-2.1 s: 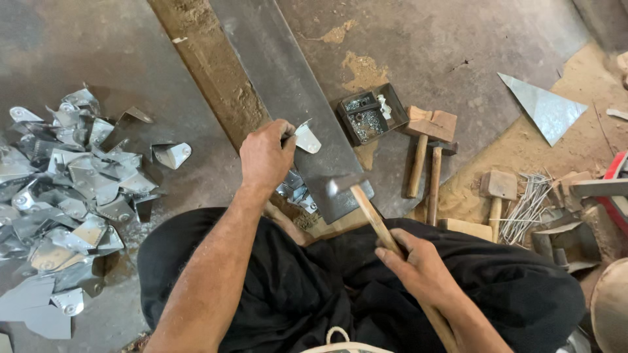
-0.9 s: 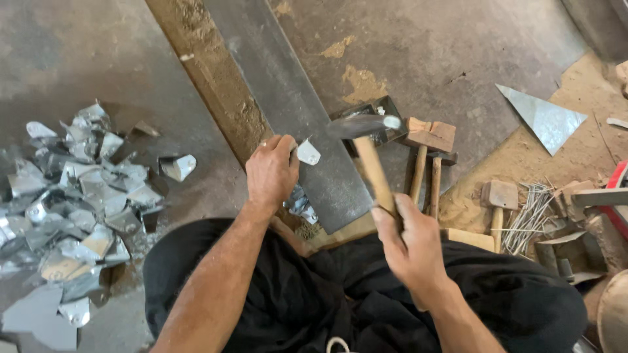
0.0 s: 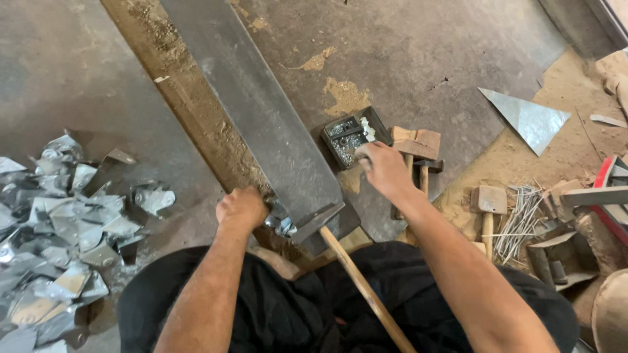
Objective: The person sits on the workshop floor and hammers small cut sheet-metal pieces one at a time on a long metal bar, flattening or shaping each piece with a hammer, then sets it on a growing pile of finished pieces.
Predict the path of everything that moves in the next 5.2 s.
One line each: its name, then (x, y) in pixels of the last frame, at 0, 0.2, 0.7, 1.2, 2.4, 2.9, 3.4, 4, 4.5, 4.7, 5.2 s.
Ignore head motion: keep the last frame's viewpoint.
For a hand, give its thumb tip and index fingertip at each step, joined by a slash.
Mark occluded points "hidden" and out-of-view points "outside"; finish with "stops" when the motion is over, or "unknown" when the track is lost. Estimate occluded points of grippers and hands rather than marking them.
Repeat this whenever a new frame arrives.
steel hammer with wooden handle: (357, 278) (357, 278) (357, 278) (357, 278) (369, 274) (358, 212) (355, 212) (458, 245) (354, 280) stops
small bent sheet-metal piece: (272, 210) (272, 211) (279, 165) (278, 155) (290, 162) (291, 166) (291, 167) (290, 167) (275, 156) (291, 175) (288, 165)
left hand: (258, 204)/(254, 199) (254, 204)/(251, 203) (269, 160)/(266, 152) (272, 155)/(264, 148) (283, 160)/(278, 156) (283, 164)/(275, 162) (282, 166)/(276, 164) (282, 165)/(275, 164) (264, 159)/(273, 147) (284, 167)/(292, 145) (282, 164)/(273, 156)
right hand: (362, 161)/(360, 155) (361, 159)/(342, 148) (354, 151)/(352, 147) (386, 130)/(381, 134) (357, 280)/(382, 271) (363, 235)/(368, 227) (353, 228)/(359, 220) (370, 243)/(363, 239) (371, 246)/(379, 251) (365, 271)/(361, 261) (353, 272)/(355, 264)

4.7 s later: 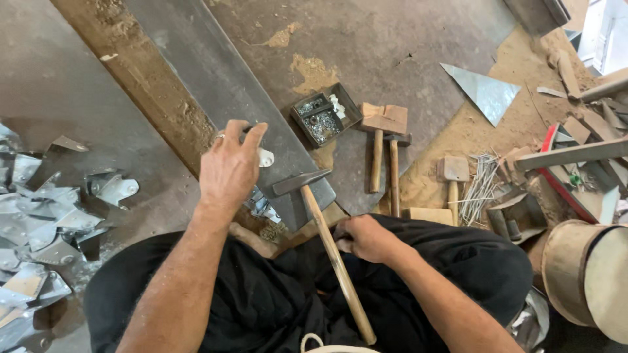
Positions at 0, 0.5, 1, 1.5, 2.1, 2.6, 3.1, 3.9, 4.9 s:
small bent sheet-metal piece: (263, 157) (259, 147) (253, 141) (250, 143) (246, 141) (233, 126) (188, 117) (230, 115) (241, 122)
left hand: (256, 149)/(262, 126) (253, 146)/(243, 138) (245, 140)/(236, 136) (242, 141)/(233, 140) (240, 138)/(230, 136) (226, 128)/(217, 123) (198, 118)/(198, 117) (223, 122)/(217, 122) (232, 126)/(226, 124)
right hand: (343, 247)/(339, 238) (332, 250)/(333, 243) (311, 242)/(308, 234) (333, 239)/(332, 235) (339, 189)/(334, 184) (341, 197)/(326, 184) (335, 178)/(333, 179) (271, 158)/(276, 151) (278, 142)/(272, 139)

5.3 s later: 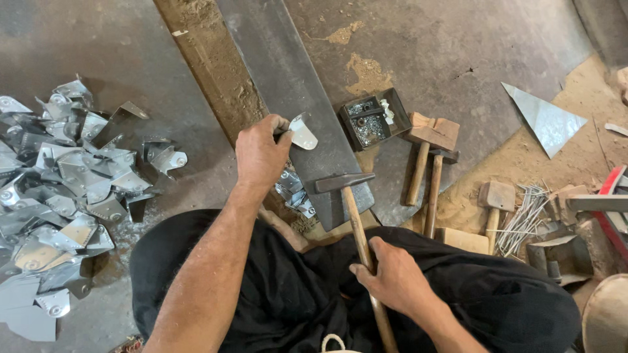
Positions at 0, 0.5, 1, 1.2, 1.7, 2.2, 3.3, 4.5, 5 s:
steel hammer with wooden handle: (364, 255) (363, 196) (355, 195) (357, 193) (364, 195) (351, 192) (513, 221) (369, 249) (369, 249)
small bent sheet-metal piece: (301, 133) (301, 138) (300, 138) (301, 138) (301, 138) (297, 135) (201, 141) hidden hidden
small bent sheet-metal piece: hidden hidden hidden hidden hidden hidden hidden (248, 152) (236, 144)
left hand: (292, 132)/(286, 126) (291, 135)/(283, 135) (289, 135)/(284, 133) (289, 135)/(283, 134) (288, 139)/(282, 135) (289, 138)/(283, 135) (164, 122)/(182, 125) (229, 151)/(227, 138) (215, 137)/(212, 133)
right hand: (354, 267)/(378, 261) (367, 219)/(370, 213) (358, 212)/(364, 207) (358, 213)/(365, 206) (363, 209)/(369, 201) (353, 213)/(361, 208) outside/(577, 240) (390, 226)/(389, 213) (391, 221)/(384, 223)

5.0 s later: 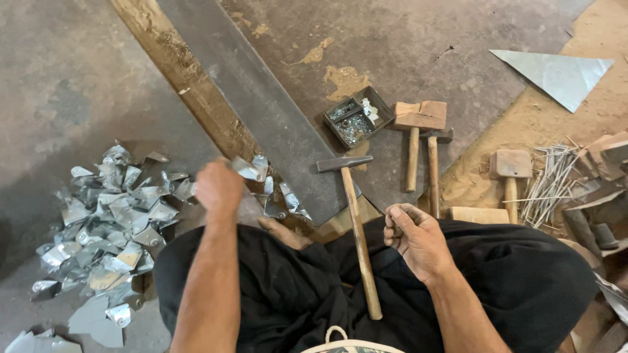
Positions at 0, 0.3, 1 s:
small bent sheet-metal piece: (247, 169) (274, 150) (290, 144)
left hand: (228, 166)/(226, 163) (267, 146)/(261, 145) (282, 142)/(276, 141)
right hand: (396, 211)/(390, 214) (372, 208)/(373, 214) (316, 151)/(323, 150)

